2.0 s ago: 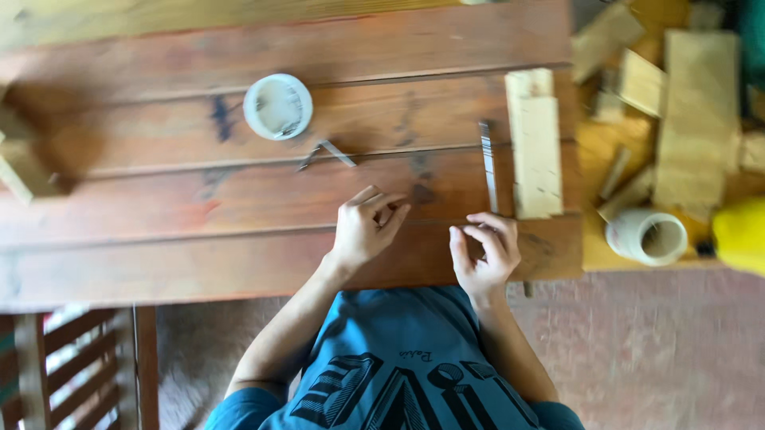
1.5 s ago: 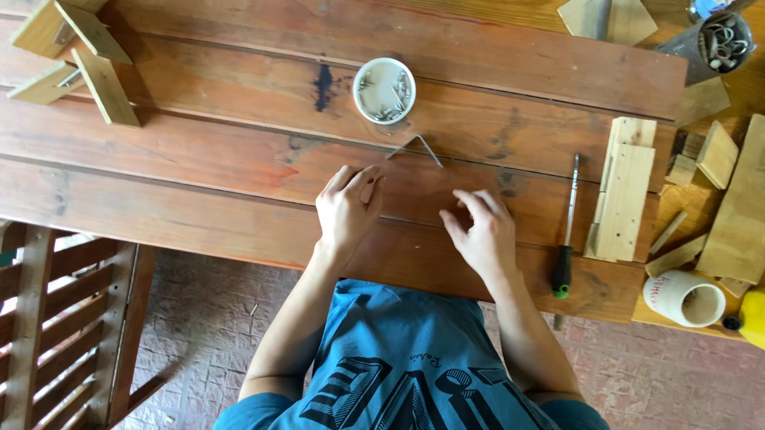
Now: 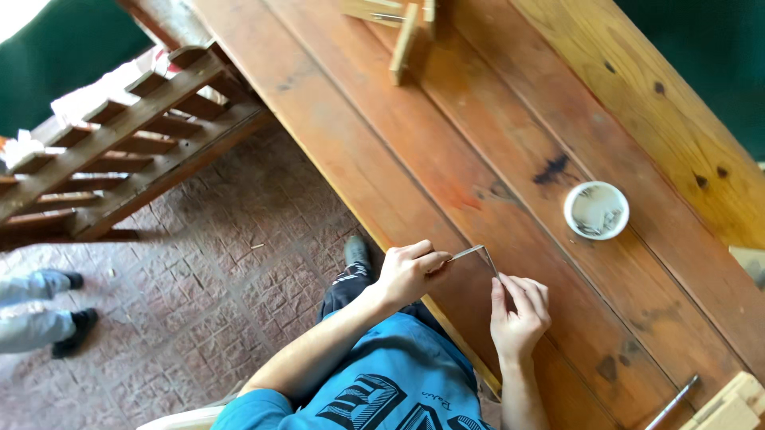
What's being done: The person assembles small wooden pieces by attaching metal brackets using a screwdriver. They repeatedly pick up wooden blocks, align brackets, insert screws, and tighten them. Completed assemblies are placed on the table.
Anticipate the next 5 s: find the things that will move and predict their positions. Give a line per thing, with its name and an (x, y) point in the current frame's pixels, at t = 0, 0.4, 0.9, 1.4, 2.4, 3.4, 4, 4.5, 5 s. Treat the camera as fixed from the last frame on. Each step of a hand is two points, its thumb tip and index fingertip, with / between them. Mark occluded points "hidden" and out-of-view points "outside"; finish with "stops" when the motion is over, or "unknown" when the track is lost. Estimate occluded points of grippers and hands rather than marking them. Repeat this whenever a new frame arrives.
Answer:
metal L-shaped bracket: (480, 250) (353, 198) (201, 103) outside outside outside outside stops
left hand: (450, 258)/(449, 259) (320, 213)/(319, 214) (182, 117)/(179, 113) outside outside outside outside (314, 68)/(324, 42) outside
right hand: (499, 279)/(501, 276) (365, 210)/(363, 209) (199, 107)/(195, 103) outside outside outside outside (348, 113)/(353, 108) (372, 62)/(393, 60)

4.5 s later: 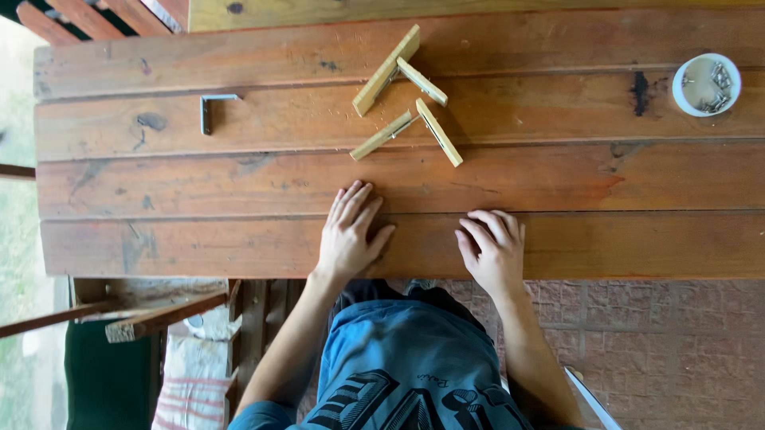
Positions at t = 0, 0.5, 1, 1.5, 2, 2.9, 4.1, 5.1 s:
wooden block with metal bracket attached: (382, 136) (382, 136) (400, 124) (417, 139) (552, 180) (689, 229) (721, 224) (725, 231)
small wooden block with drilled holes: (439, 133) (439, 133) (434, 129) (471, 151) (596, 197) (740, 166) (742, 150) (742, 160)
left hand: (392, 226)/(380, 200) (384, 164)/(380, 155) (392, 139)/(409, 107) (428, 154)/(448, 114) (567, 197)/(568, 154) (744, 209)/(704, 166) (762, 199)/(714, 157) outside/(740, 166)
right hand: (460, 229)/(461, 222) (452, 179)/(468, 161) (435, 145)/(439, 127) (476, 159)/(477, 146) (607, 199)/(627, 189) (760, 176)/outside outside outside

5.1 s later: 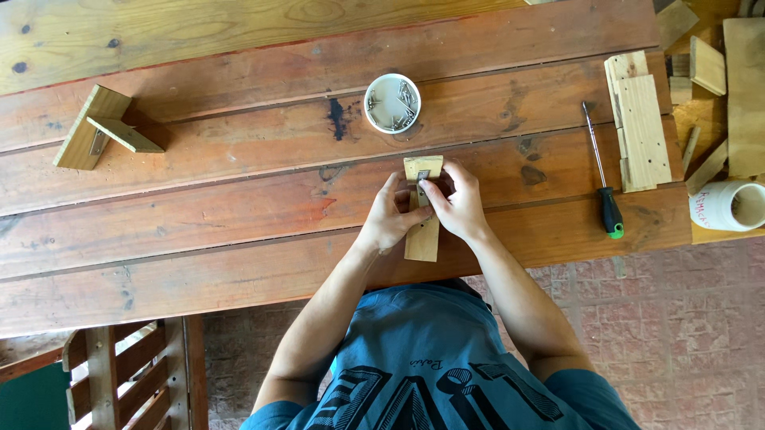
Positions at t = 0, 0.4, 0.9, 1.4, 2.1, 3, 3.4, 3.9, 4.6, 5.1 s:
screwdriver with black and green handle: (602, 178) (602, 178) (602, 178) (602, 178) (602, 178) (503, 222) (452, 221) (429, 218) (426, 220) (422, 221)
wooden block with metal bracket attached: (422, 233) (423, 233) (428, 238) (428, 229) (462, 217) (447, 202) (414, 201) (398, 201) stops
small wooden block with drilled holes: (423, 167) (423, 168) (422, 171) (427, 161) (466, 154) (433, 138) (393, 142) (379, 145) stops
left hand: (436, 208)/(421, 173) (438, 207)/(421, 170) (438, 209)/(422, 178) (438, 204)/(415, 165) (471, 197)/(455, 162) (451, 180)/(432, 145) (414, 178)/(390, 145) (395, 183)/(369, 147) stops
right hand: (424, 180)/(429, 163) (419, 179)/(424, 164) (419, 184)/(426, 171) (423, 176)/(433, 161) (528, 180)/(536, 166) (520, 248)/(518, 230) (470, 241)/(463, 226) (448, 237)/(438, 226) (444, 242)/(433, 228) (443, 243)/(430, 231)

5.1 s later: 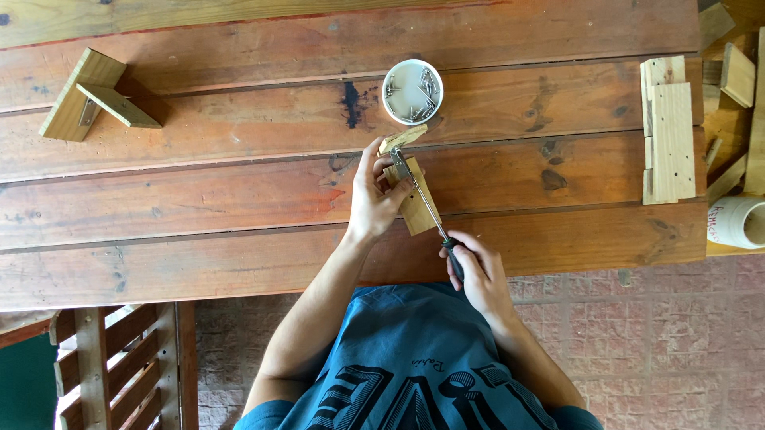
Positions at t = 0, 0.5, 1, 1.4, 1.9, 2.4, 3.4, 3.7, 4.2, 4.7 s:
small wooden block with drilled holes: (403, 139) (406, 136) (398, 137) (399, 141) (394, 145) (392, 146) (382, 149) stops
left hand: (408, 182)/(380, 139) (412, 184)/(385, 136) (413, 180)/(384, 137) (413, 182)/(386, 139) (409, 182)/(382, 141) (409, 180)/(382, 142) (397, 172)/(367, 145) stops
right hand: (458, 247)/(445, 234) (446, 252)/(444, 233) (441, 258)/(438, 237) (438, 256)/(433, 242) (436, 263)/(433, 244) (439, 262)/(433, 244) (439, 243)/(453, 239) (444, 253)/(430, 259) (449, 251)/(447, 240) (450, 253)/(440, 257)

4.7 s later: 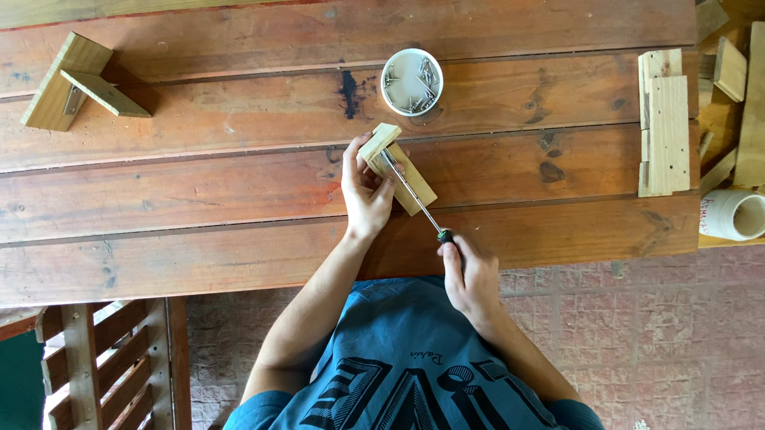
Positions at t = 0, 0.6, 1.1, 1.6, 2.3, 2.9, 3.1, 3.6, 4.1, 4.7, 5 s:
screwdriver with black and green handle: (429, 215) (428, 216) (427, 217) (431, 214) (435, 215) (431, 218) (429, 219) (434, 215) (543, 184) (608, 156) (620, 156)
wooden block with metal bracket attached: (406, 184) (407, 184) (408, 184) (409, 183) (409, 184) (409, 184) (409, 184) (407, 184) (461, 187) (535, 195) (509, 194)
small wooden block with drilled holes: (379, 141) (379, 142) (375, 143) (377, 142) (377, 145) (377, 146) (376, 146) (373, 144) (426, 142) (511, 140) (474, 143)
left hand: (396, 167)/(365, 137) (396, 166)/(365, 138) (395, 166)/(364, 138) (395, 167)/(364, 139) (395, 168)/(363, 140) (393, 168)/(363, 142) (393, 168)/(362, 141) (395, 166)/(362, 137) (459, 170)/(428, 132) (542, 178)/(521, 141) (508, 177)/(479, 142)
right hand: (449, 245)/(439, 250) (447, 241)/(446, 236) (439, 252)/(437, 244) (451, 243)/(447, 226) (449, 238)/(459, 226) (436, 246)/(445, 240) (448, 241)/(440, 250) (451, 239)/(461, 229) (555, 214)/(566, 207) (610, 189)/(635, 180) (611, 187)/(645, 178)

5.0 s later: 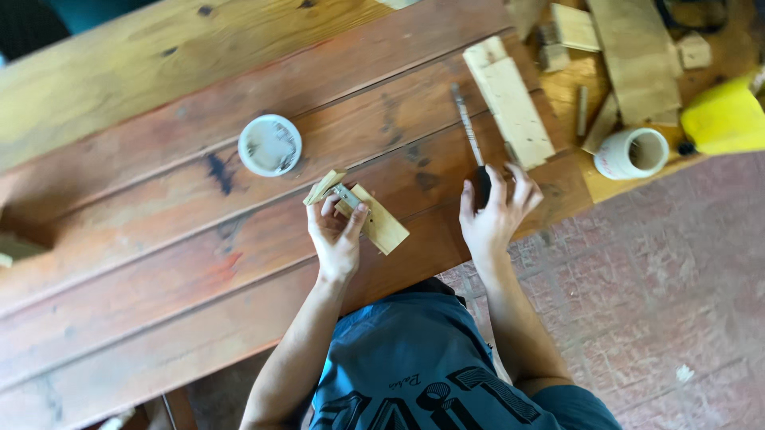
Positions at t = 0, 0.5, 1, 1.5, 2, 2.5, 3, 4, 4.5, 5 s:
wooden block with metal bracket attached: (375, 220) (295, 236) (269, 242) (279, 230) (289, 227) (303, 242) (310, 247) (296, 249) (287, 241) (287, 241)
small wooden block with drilled holes: (324, 186) (255, 224) (231, 224) (221, 206) (230, 205) (240, 210) (290, 196) (341, 200) (369, 237) (447, 221)
small metal screw: hidden hidden hidden (230, 212) (265, 167) hidden hidden hidden hidden hidden
left hand: (368, 206)/(330, 184) (278, 238)/(239, 223) (252, 241)/(218, 221) (247, 219)/(207, 202) (253, 216)/(217, 199) (272, 229)/(242, 205) (288, 236)/(259, 201) (281, 242)/(247, 227) (346, 272)/(320, 241) (419, 229)/(414, 197)
right hand: (468, 181)/(485, 166) (247, 241)/(248, 233) (218, 234)/(217, 236) (237, 213)/(232, 212) (270, 170)/(269, 167) (231, 213)/(213, 189) (300, 200)/(302, 191) (353, 199)/(357, 183) (382, 243)/(396, 219) (466, 239)/(489, 201)

